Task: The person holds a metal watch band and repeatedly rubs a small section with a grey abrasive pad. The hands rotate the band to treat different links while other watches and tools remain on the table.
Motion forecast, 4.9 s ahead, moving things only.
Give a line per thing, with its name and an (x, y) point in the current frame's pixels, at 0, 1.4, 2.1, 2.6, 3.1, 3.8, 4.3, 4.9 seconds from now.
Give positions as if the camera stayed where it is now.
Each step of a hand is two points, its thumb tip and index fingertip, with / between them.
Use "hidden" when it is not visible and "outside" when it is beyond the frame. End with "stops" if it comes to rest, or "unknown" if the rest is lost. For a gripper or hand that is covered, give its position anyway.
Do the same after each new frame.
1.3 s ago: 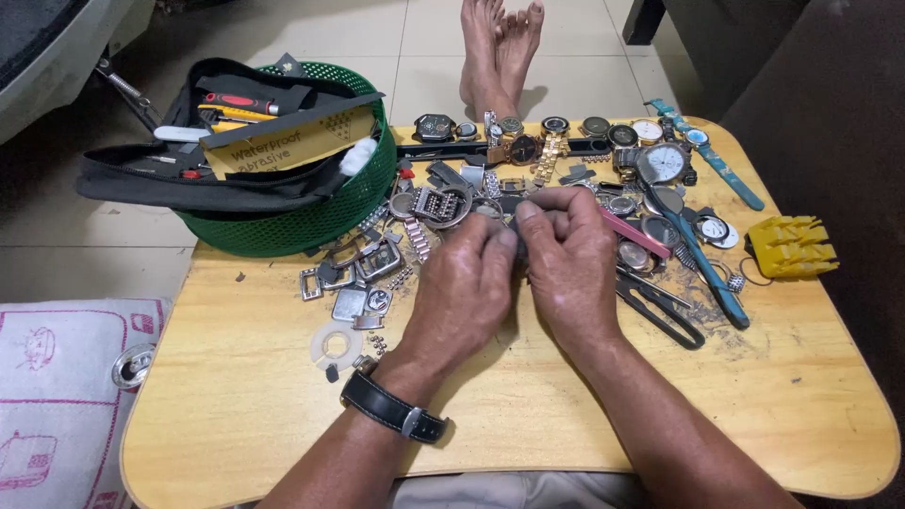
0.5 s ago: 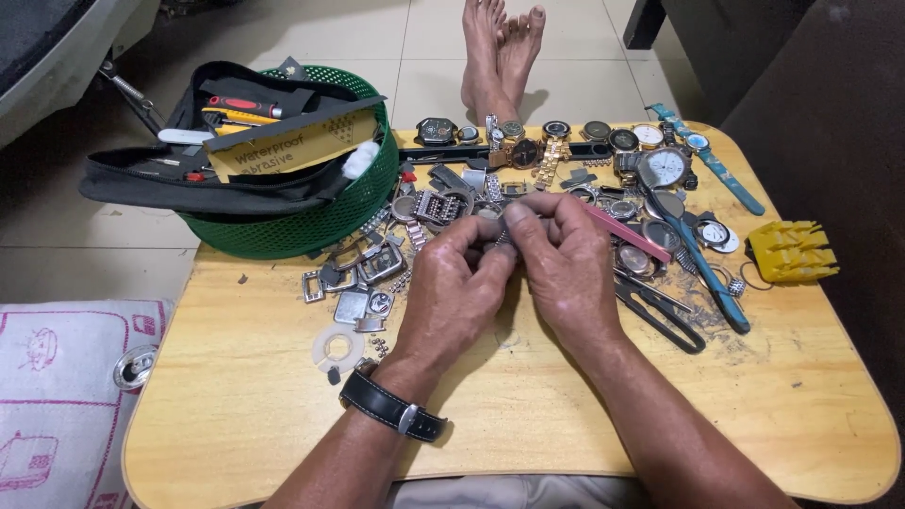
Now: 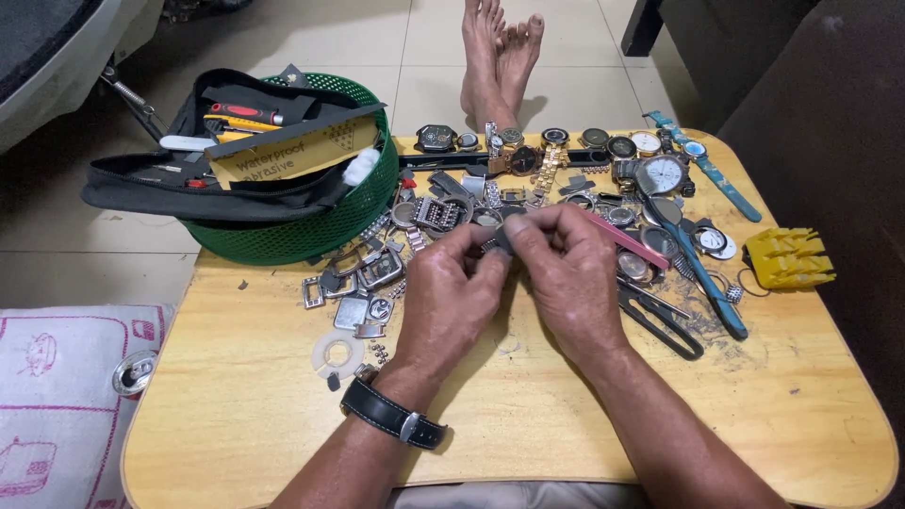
silver metal watch band: (495, 249) (499, 260) (484, 233) (485, 233) (501, 255) (501, 255) (491, 246) (491, 251)
left hand: (496, 258)/(509, 248) (473, 231)/(499, 245) (457, 224)/(480, 251) (470, 224)/(489, 240) (485, 232)/(502, 245) (486, 232)/(505, 247) (482, 227)/(500, 236) (482, 220)/(499, 234)
right hand: (511, 218)/(514, 220) (506, 222)/(515, 232) (488, 236)/(499, 242) (487, 236)/(502, 255) (506, 215)/(510, 233) (511, 219)/(514, 236) (508, 226)/(513, 242) (504, 217)/(508, 232)

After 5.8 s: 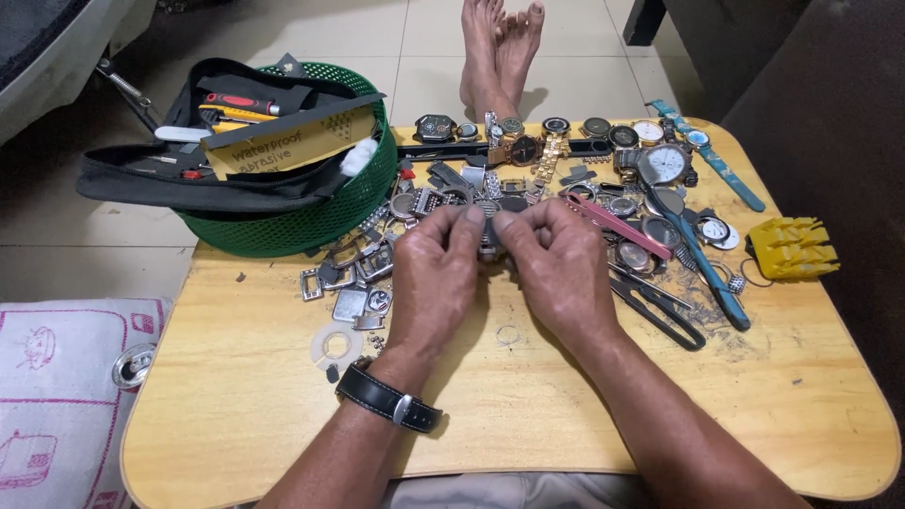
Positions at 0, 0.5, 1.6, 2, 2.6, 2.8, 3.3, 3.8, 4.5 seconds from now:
silver metal watch band: (488, 235) (495, 240) (503, 243) (508, 248) (507, 250) (506, 250) (506, 250) (503, 249) (488, 221)
left hand: (481, 213)/(498, 227) (483, 212)/(501, 226) (489, 226)/(505, 225) (495, 233)/(513, 234) (489, 236)/(510, 233) (489, 235)/(510, 231) (489, 233)/(511, 229) (488, 232)/(507, 227) (478, 225)/(493, 223)
right hand: (504, 217)/(510, 235) (509, 204)/(511, 226) (516, 208)/(523, 225) (518, 204)/(523, 221) (514, 216)/(521, 228) (515, 215)/(519, 228) (515, 210)/(518, 228) (512, 210)/(516, 226) (500, 224)/(508, 241)

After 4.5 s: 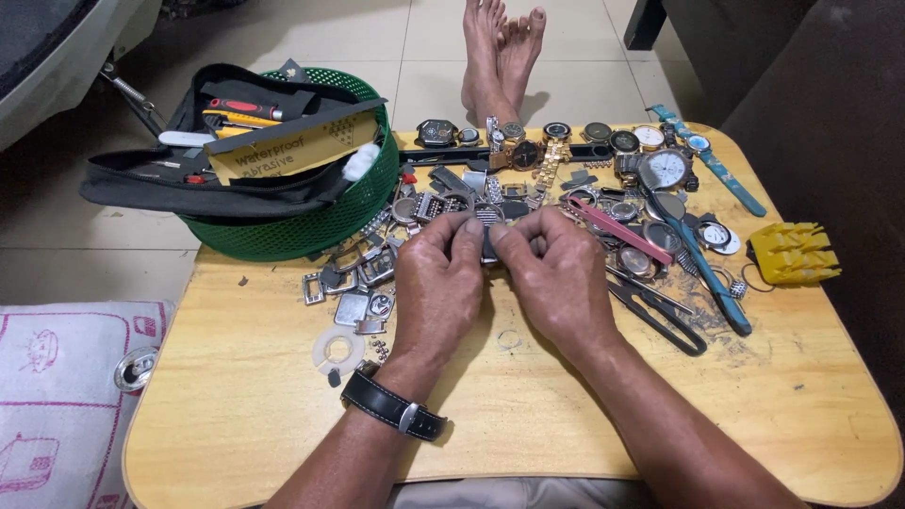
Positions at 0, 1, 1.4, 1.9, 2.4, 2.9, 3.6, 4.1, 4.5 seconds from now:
silver metal watch band: (488, 226) (500, 257) (503, 253) stops
small grey abrasive pad: (491, 242) (498, 233) (505, 222) stops
left hand: (478, 230)/(493, 229) (488, 235)/(507, 231) stops
right hand: (499, 230)/(508, 247) (500, 220)/(508, 240) (511, 208)/(514, 229) (520, 207)/(522, 228) (506, 211)/(514, 231) (505, 213)/(513, 233) (513, 209)/(516, 230) (505, 215)/(513, 235) (512, 207)/(515, 229)

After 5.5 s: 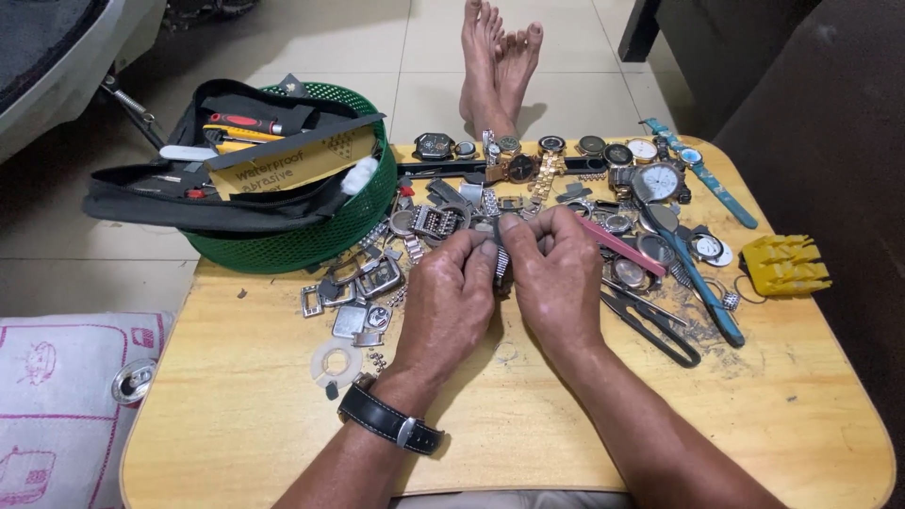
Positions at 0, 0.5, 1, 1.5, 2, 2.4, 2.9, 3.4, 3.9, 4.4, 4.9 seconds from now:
small grey abrasive pad: (501, 229) (498, 229) (529, 216) (503, 236) (512, 225) (493, 243) (495, 235) (497, 235) (489, 243) (494, 233) (499, 231)
right hand: (508, 221)/(515, 242) (507, 223)/(513, 242) (544, 205)/(539, 224) (515, 223)/(517, 240) (530, 211)/(529, 232) (499, 228)/(510, 247) (507, 225)/(511, 242) (511, 224)/(514, 242) (499, 231)/(506, 251) (507, 223)/(511, 247) (510, 221)/(513, 241)

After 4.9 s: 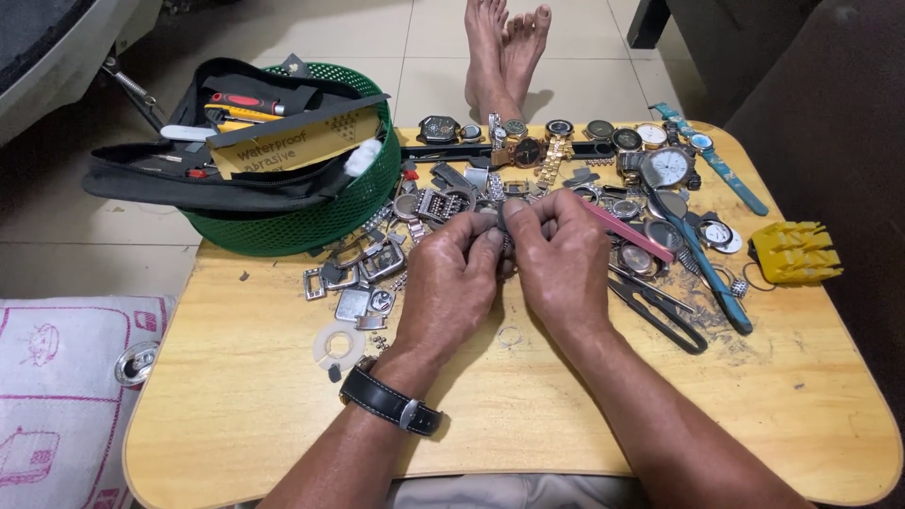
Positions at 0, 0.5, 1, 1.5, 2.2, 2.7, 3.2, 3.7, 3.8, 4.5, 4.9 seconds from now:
right hand: (515, 206)/(518, 227) (513, 208)/(513, 229) (523, 209)/(523, 229) (518, 209)/(514, 231) (522, 207)/(520, 224) (526, 204)/(537, 204) (513, 206)/(519, 210) (519, 209)/(520, 210) (507, 216)/(511, 219) (516, 212)/(519, 213) (515, 209)/(518, 214)

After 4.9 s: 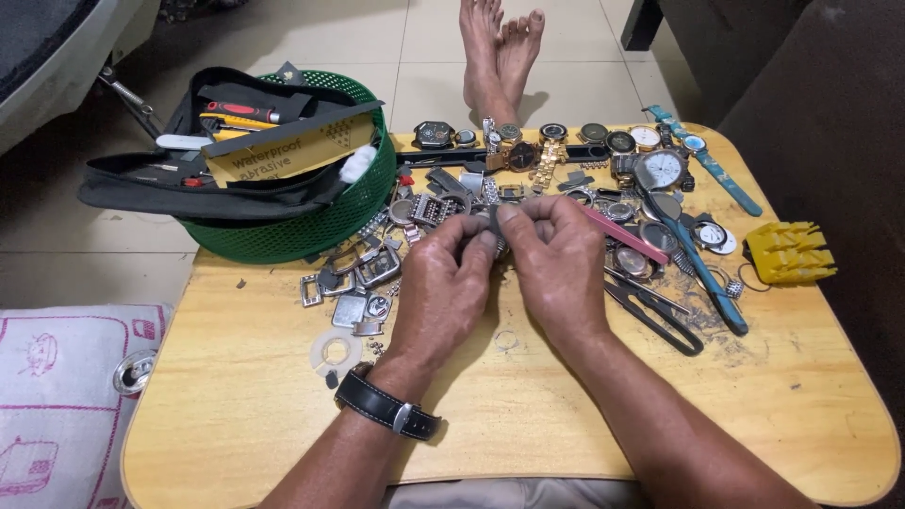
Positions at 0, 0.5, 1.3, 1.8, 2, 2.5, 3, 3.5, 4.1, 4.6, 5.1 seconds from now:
silver metal watch band: (501, 245) (490, 242) (502, 236) (499, 238) (495, 225) (497, 229) (488, 230) (493, 227) stops
small grey abrasive pad: (495, 221) (486, 230) (505, 215) (514, 216) (509, 213) (505, 216) (492, 229) (499, 213) (492, 217) (496, 216) (505, 215)
left hand: (482, 242)/(502, 234) (481, 243)/(501, 233) (487, 239)/(509, 234) (506, 254)/(512, 242) (491, 235)/(501, 233) (486, 229)/(504, 235) (475, 224)/(499, 237) (476, 223)/(502, 237) (476, 220)/(503, 235) (475, 220)/(504, 236) (469, 216)/(498, 227)
right hand: (509, 209)/(512, 213) (494, 224)/(500, 229) (518, 209)/(519, 211) (532, 198)/(541, 204) (529, 202)/(524, 194) (523, 207)/(526, 207) (504, 213)/(510, 214) (512, 206)/(514, 208) (498, 214)/(504, 219) (501, 215)/(507, 216) (518, 209)/(519, 209)

